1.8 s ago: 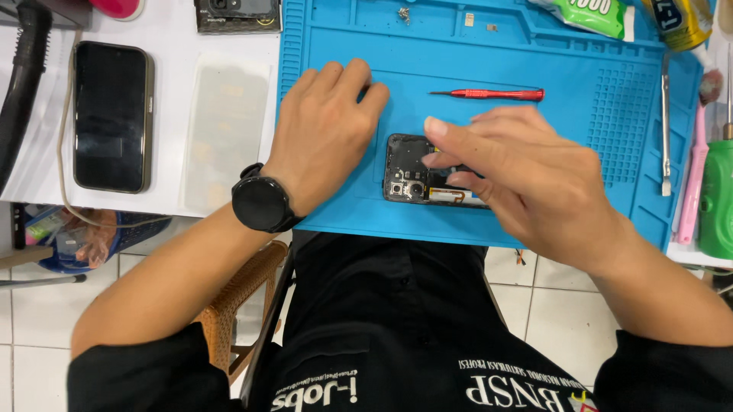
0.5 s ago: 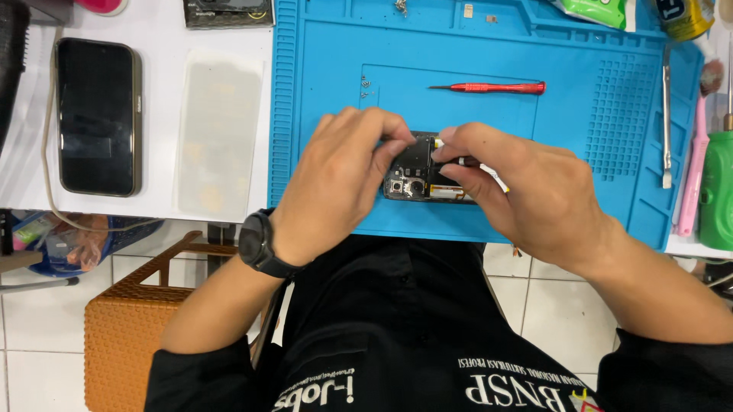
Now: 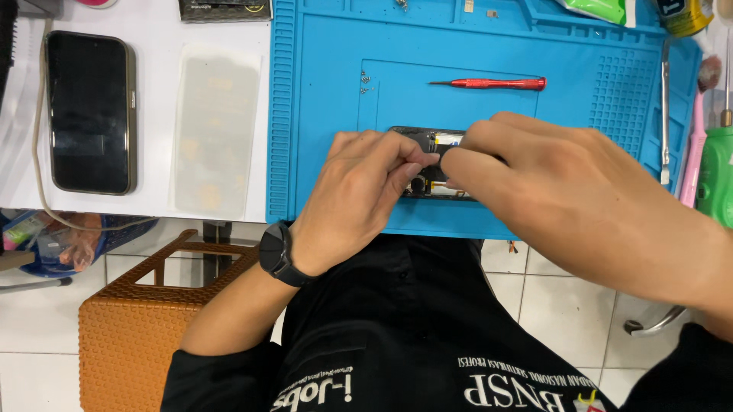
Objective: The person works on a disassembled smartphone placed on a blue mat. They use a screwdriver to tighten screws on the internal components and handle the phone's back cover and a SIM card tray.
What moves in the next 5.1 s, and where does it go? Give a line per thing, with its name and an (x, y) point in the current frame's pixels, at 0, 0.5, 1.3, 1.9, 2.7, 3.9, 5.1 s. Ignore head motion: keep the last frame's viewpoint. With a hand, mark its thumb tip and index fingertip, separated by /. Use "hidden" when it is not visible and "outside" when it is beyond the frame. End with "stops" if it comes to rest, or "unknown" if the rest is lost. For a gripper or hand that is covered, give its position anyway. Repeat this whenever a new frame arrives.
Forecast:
grey metal precision screwdriver: hidden hidden (452, 167) (485, 181) (515, 160) (597, 161) (590, 163)
left hand: (417, 163)/(419, 171) (394, 164)/(394, 159) (374, 153)/(396, 170) (393, 156)/(409, 188) (387, 155)/(399, 117) (385, 130)/(394, 102) (436, 118)/(422, 127)
right hand: (519, 178)/(481, 183) (456, 171)/(501, 182) (469, 183)/(492, 177) (508, 208)/(522, 198) (524, 173)/(537, 156) (580, 182)/(589, 136) (589, 171)/(596, 169)

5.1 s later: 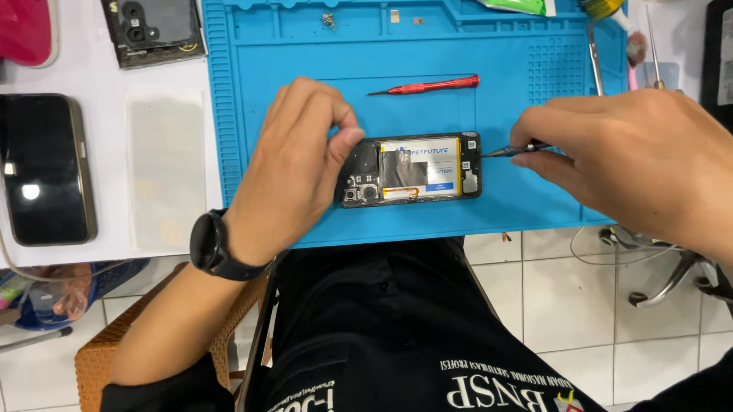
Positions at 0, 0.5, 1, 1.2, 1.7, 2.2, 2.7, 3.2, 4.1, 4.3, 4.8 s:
grey metal precision screwdriver: (527, 148) (546, 153) (528, 181) (523, 178) (530, 172) (524, 165) (530, 164) (523, 163) (522, 165) (525, 164) (528, 166)
left hand: (355, 128)/(347, 138) (423, 142)/(431, 167) (420, 144)/(431, 174) (418, 142)/(428, 169) (417, 149)/(429, 122) (310, 123)/(314, 108) (290, 126)/(294, 104) (263, 98)/(283, 118) (318, 97)/(294, 109) (307, 95)/(299, 106) (342, 133)/(359, 177)
right hand: (528, 156)/(534, 153) (550, 169)/(565, 154) (549, 211)/(559, 189) (544, 204)/(552, 187) (546, 182)/(557, 179) (532, 155)/(549, 171) (512, 186)/(540, 143) (516, 171)/(551, 160) (517, 177)/(533, 166) (520, 187)/(515, 144) (529, 181)/(522, 150)

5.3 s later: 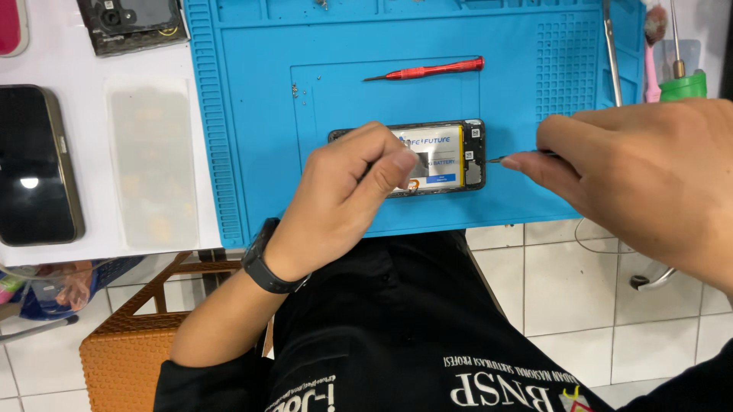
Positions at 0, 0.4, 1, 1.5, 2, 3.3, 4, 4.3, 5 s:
grey metal precision screwdriver: (529, 157) (518, 157) (557, 189) (522, 207) (545, 176) (526, 186) (518, 187) stops
left hand: (408, 153)/(403, 186) (429, 162)/(412, 182) (409, 144)/(420, 189) (409, 159)/(423, 201) (319, 121)/(322, 112) (329, 90)/(325, 119) (443, 167)/(420, 188) (445, 169)/(423, 185) (433, 168)/(427, 180)
right hand: (512, 160)/(593, 174) (525, 168)/(528, 144) (585, 228)/(591, 202) (543, 245)/(559, 221) (568, 205)/(564, 175) (541, 198)/(531, 181) (534, 204)/(526, 176) (550, 203)/(524, 186) (523, 194)/(582, 205)

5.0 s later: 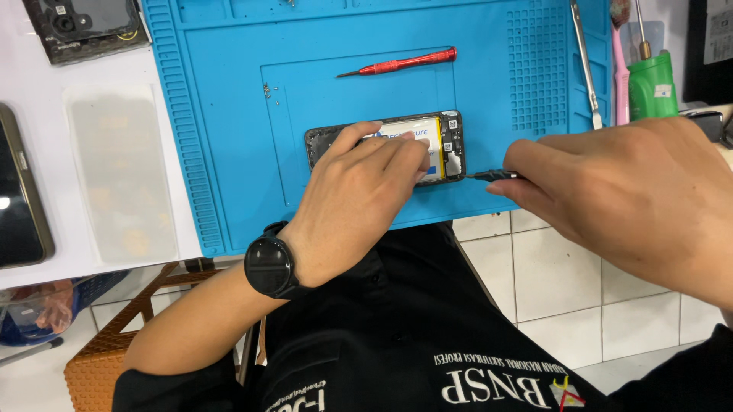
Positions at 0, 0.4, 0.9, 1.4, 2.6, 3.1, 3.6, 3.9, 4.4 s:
grey metal precision screwdriver: (497, 175) (521, 178) (511, 192) (511, 192) (510, 180) (506, 178) (503, 178) (499, 179) (486, 181)
left hand: (413, 162)/(406, 174) (418, 167)/(414, 171) (431, 179)/(421, 178) (432, 179)/(421, 181) (413, 193)/(430, 134) (390, 190)/(451, 169) (406, 182)/(451, 170) (409, 184)/(452, 172) (414, 183)/(448, 172)
right hand: (503, 183)/(561, 190) (539, 208)/(536, 178) (528, 214)/(536, 192) (525, 214)/(530, 194) (509, 181)/(531, 183) (505, 179)/(523, 179) (502, 182)/(519, 177) (503, 183)/(521, 177) (499, 192)/(521, 188)

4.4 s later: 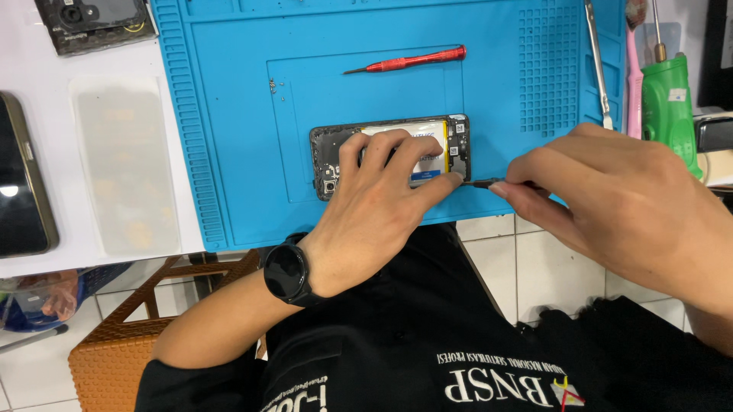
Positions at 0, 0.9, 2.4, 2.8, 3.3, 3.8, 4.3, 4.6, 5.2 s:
grey metal precision screwdriver: (493, 183) (480, 185) (484, 184) (497, 181) (487, 186) (511, 181) (484, 209) (464, 206) (438, 203)
left hand: (419, 183)/(454, 173) (408, 198)/(442, 176) (254, 118)/(259, 98) (227, 113)/(252, 126) (264, 95)/(264, 114) (345, 169)/(341, 166) (341, 187)/(368, 210) (338, 180)/(360, 205) (330, 174)/(348, 196)
right hand: (505, 195)/(528, 191) (495, 204)/(506, 194) (485, 195)/(549, 202) (491, 203)/(519, 175) (485, 201)/(534, 200) (524, 206)/(526, 178) (504, 243)/(523, 231) (485, 228)/(500, 214) (462, 229)/(461, 211)

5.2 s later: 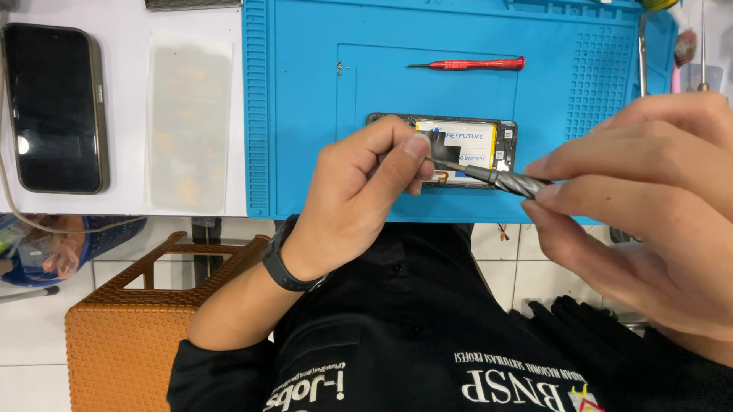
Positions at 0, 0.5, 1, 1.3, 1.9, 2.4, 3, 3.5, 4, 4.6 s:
grey metal precision screwdriver: (518, 183) (444, 179) (420, 175) (422, 175) (425, 176) (422, 179) (419, 175) (437, 171) (448, 174) (465, 136)
left hand: (417, 143)/(424, 170) (360, 199)/(424, 173) (365, 193)/(413, 171) (357, 189)/(402, 169) (314, 64)/(329, 87) (337, 53)/(333, 73) (353, 125)/(361, 133) (346, 129)/(364, 170) (361, 131)/(369, 179) (342, 139)/(381, 109)
right hand: (535, 211)/(546, 189) (457, 179)/(467, 185) (442, 173)/(455, 187) (451, 188)/(451, 200) (422, 191)/(505, 194) (440, 188)/(486, 192) (431, 181)/(489, 184) (451, 185)/(462, 171) (459, 184)/(471, 169) (478, 136)/(487, 138)

